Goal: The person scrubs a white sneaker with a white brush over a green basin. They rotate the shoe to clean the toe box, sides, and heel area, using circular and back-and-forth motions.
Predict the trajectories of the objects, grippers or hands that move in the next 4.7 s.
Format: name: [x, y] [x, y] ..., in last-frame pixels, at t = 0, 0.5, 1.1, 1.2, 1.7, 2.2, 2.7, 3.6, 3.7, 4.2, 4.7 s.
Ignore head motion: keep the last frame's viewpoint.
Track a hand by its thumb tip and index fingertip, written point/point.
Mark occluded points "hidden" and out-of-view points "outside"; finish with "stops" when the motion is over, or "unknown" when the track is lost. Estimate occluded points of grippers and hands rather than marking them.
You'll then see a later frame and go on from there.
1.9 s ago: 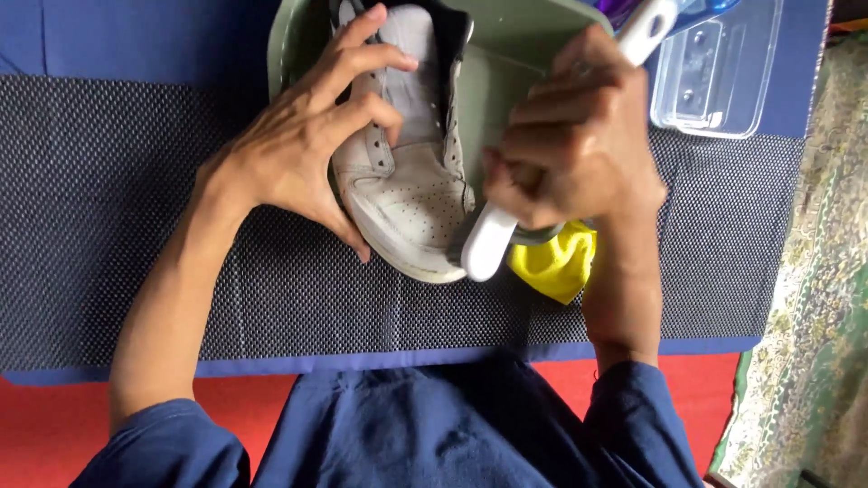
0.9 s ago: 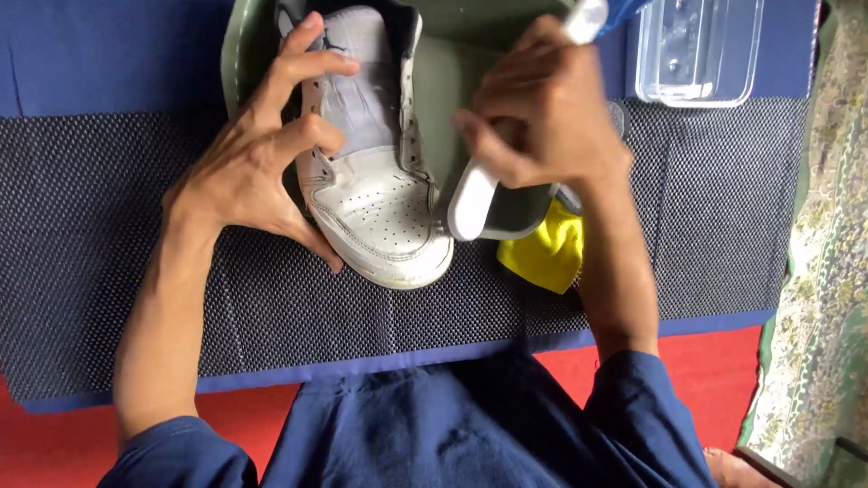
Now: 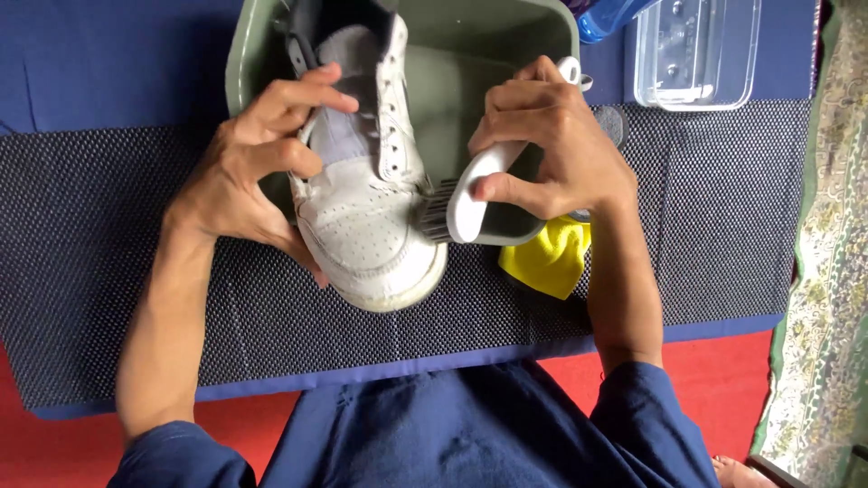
white sneaker: [361, 160] [368, 162] [373, 144] [377, 147] [380, 138] [370, 134] [369, 129] [370, 128] [369, 128] [375, 133] [377, 133]
white scrub brush: [499, 157] [556, 106] [549, 33] [549, 34] [576, 30] [536, 71] [500, 171] [701, 46] [710, 42] [758, 29] [662, 70]
green plastic basin: [403, 103] [403, 103] [403, 103] [401, 102] [432, 96] [428, 104] [420, 103] stops
left hand: [331, 272]/[311, 188] [312, 271]/[324, 170] [379, 232]/[396, 221] [380, 231]/[401, 226] [321, 227]/[334, 183] [314, 200]/[332, 136] [334, 255]/[342, 133] [329, 228]/[335, 126] [328, 224]/[336, 125] [339, 230]/[342, 128] [343, 240]/[345, 132]
right hand: [472, 202]/[476, 155] [538, 129]/[539, 78] [546, 66]/[557, 3] [548, 66]/[557, 4] [574, 60]/[589, 12] [530, 92]/[551, 69] [471, 205]/[474, 156] [694, 75]/[707, 65] [700, 72]/[713, 60] [740, 55]/[768, 26] [636, 101]/[656, 74]

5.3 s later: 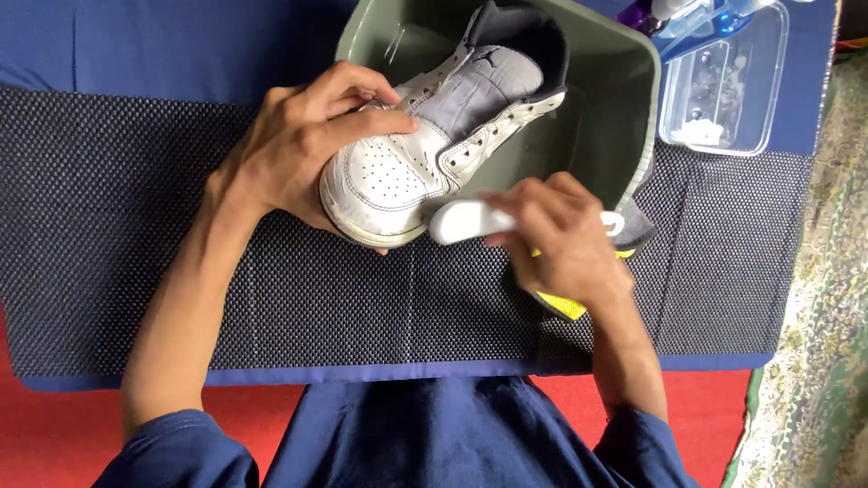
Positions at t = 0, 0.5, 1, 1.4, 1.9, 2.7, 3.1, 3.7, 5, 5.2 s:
white scrub brush: [513, 221] [480, 227] [471, 231] [470, 224] [516, 208] [515, 217] [515, 215] [489, 224] [476, 241] [501, 237]
left hand: [387, 220]/[414, 123] [388, 210]/[410, 117] [387, 206]/[411, 118] [383, 207]/[409, 116] [377, 208]/[411, 125] [370, 208]/[406, 122] [369, 207]/[406, 124] [383, 219]/[410, 122] [370, 207]/[408, 123] [379, 216]/[408, 121]
right hand: [484, 234]/[485, 201] [453, 233]/[449, 199] [437, 235]/[431, 197] [438, 226]/[436, 190] [484, 223]/[481, 191] [484, 228]/[486, 202] [488, 225]/[486, 201] [463, 224]/[465, 195] [448, 243]/[432, 203] [483, 240]/[455, 194]

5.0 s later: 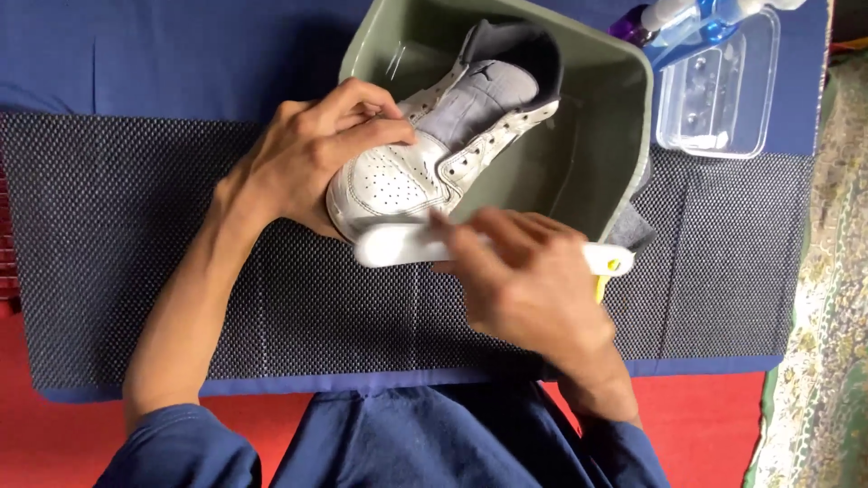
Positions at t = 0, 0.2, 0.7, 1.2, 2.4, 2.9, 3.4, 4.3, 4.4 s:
white scrub brush: [477, 248] [501, 244] [472, 248] [462, 270] [477, 269] [505, 259] [479, 275] [593, 212] [538, 206]
right hand: [450, 250]/[434, 212] [485, 247]/[457, 203] [443, 252]/[421, 212] [452, 265]/[423, 226] [467, 263]/[442, 233] [488, 259]/[467, 230] [470, 277]/[455, 251] [548, 212]/[536, 193] [507, 208]/[490, 186]

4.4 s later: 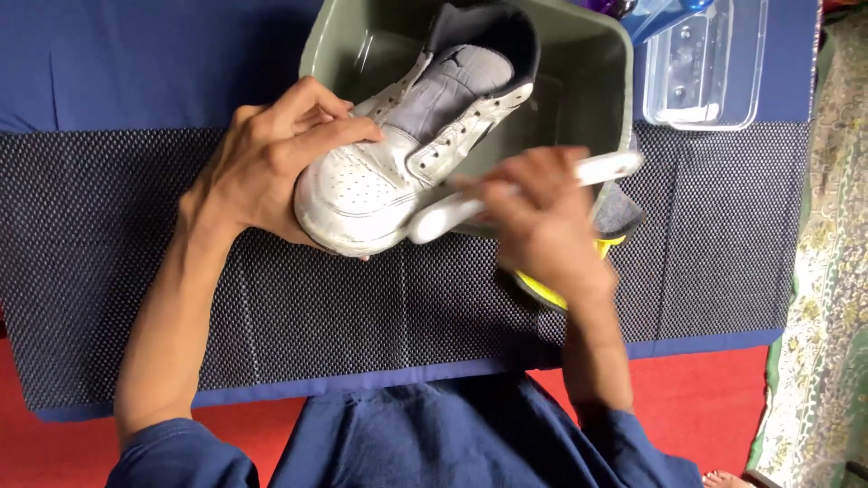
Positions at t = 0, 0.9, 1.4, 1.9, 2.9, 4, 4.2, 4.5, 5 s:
white sneaker: [411, 133] [412, 136] [418, 135] [423, 135] [425, 138] [428, 123] [422, 138] [430, 123] [425, 133]
white scrub brush: [515, 192] [511, 198] [526, 185] [548, 222] [519, 191] [460, 153] [539, 159] [423, 168] [494, 195]
left hand: [358, 222]/[374, 129] [350, 224]/[375, 130] [354, 210]/[382, 131] [340, 211]/[385, 134] [358, 202]/[359, 87] [351, 205]/[354, 86] [357, 206]/[349, 83] [359, 204]/[354, 80] [369, 198]/[353, 94]
right hand: [485, 197]/[465, 176] [486, 202]/[467, 165] [480, 185]/[447, 130] [496, 209]/[475, 168] [470, 193]/[446, 143] [423, 167]/[396, 120] [489, 162]/[455, 113] [395, 192]/[364, 139] [440, 226]/[388, 185]

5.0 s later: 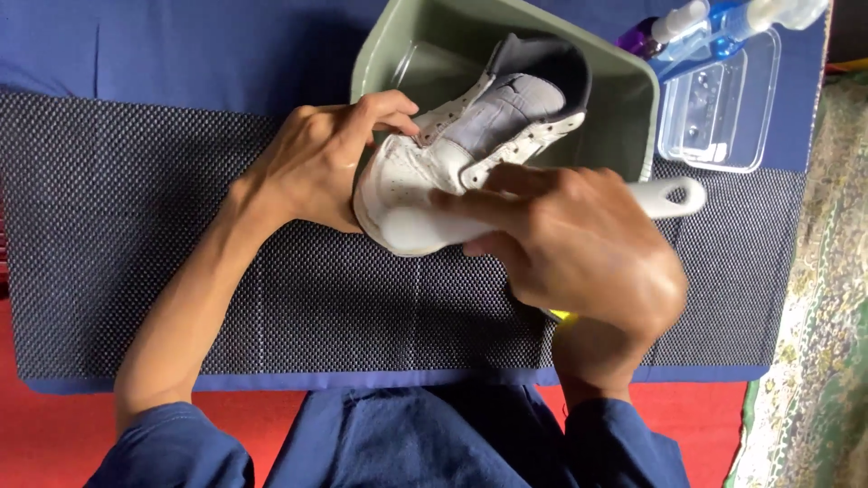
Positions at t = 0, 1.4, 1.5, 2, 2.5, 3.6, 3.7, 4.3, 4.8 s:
white scrub brush: [536, 213] [503, 279] [483, 274] [508, 269] [515, 271] [501, 286] [474, 283] [515, 279] [496, 277]
left hand: [399, 201]/[405, 99] [399, 200]/[409, 150] stops
right hand: [477, 237]/[433, 191] [485, 277]/[457, 250] [471, 274]/[441, 247] [491, 266]/[469, 244] [498, 268]/[476, 246] [480, 276]/[460, 256] [464, 275]/[435, 254] [498, 275]/[475, 249] [478, 268]/[457, 244]

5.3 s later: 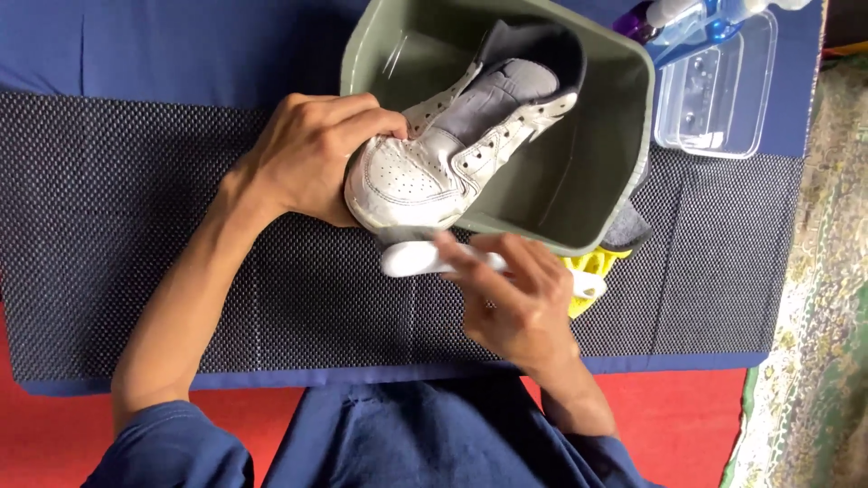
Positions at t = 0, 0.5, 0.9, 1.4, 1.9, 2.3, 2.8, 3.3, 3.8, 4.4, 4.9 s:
white scrub brush: [483, 266] [522, 264] [515, 225] [508, 219] [551, 187] [561, 169] [501, 213] [541, 172] [557, 178] [558, 180] [531, 211]
right hand: [470, 261]/[444, 234] [489, 258]/[465, 238] [436, 237]/[450, 208] [428, 242]/[444, 214] [455, 229]/[471, 194] [450, 219]/[472, 179] [417, 250]/[432, 215] [447, 225]/[463, 193] [469, 216]/[486, 184] [477, 232]/[492, 191] [460, 254]/[478, 221]

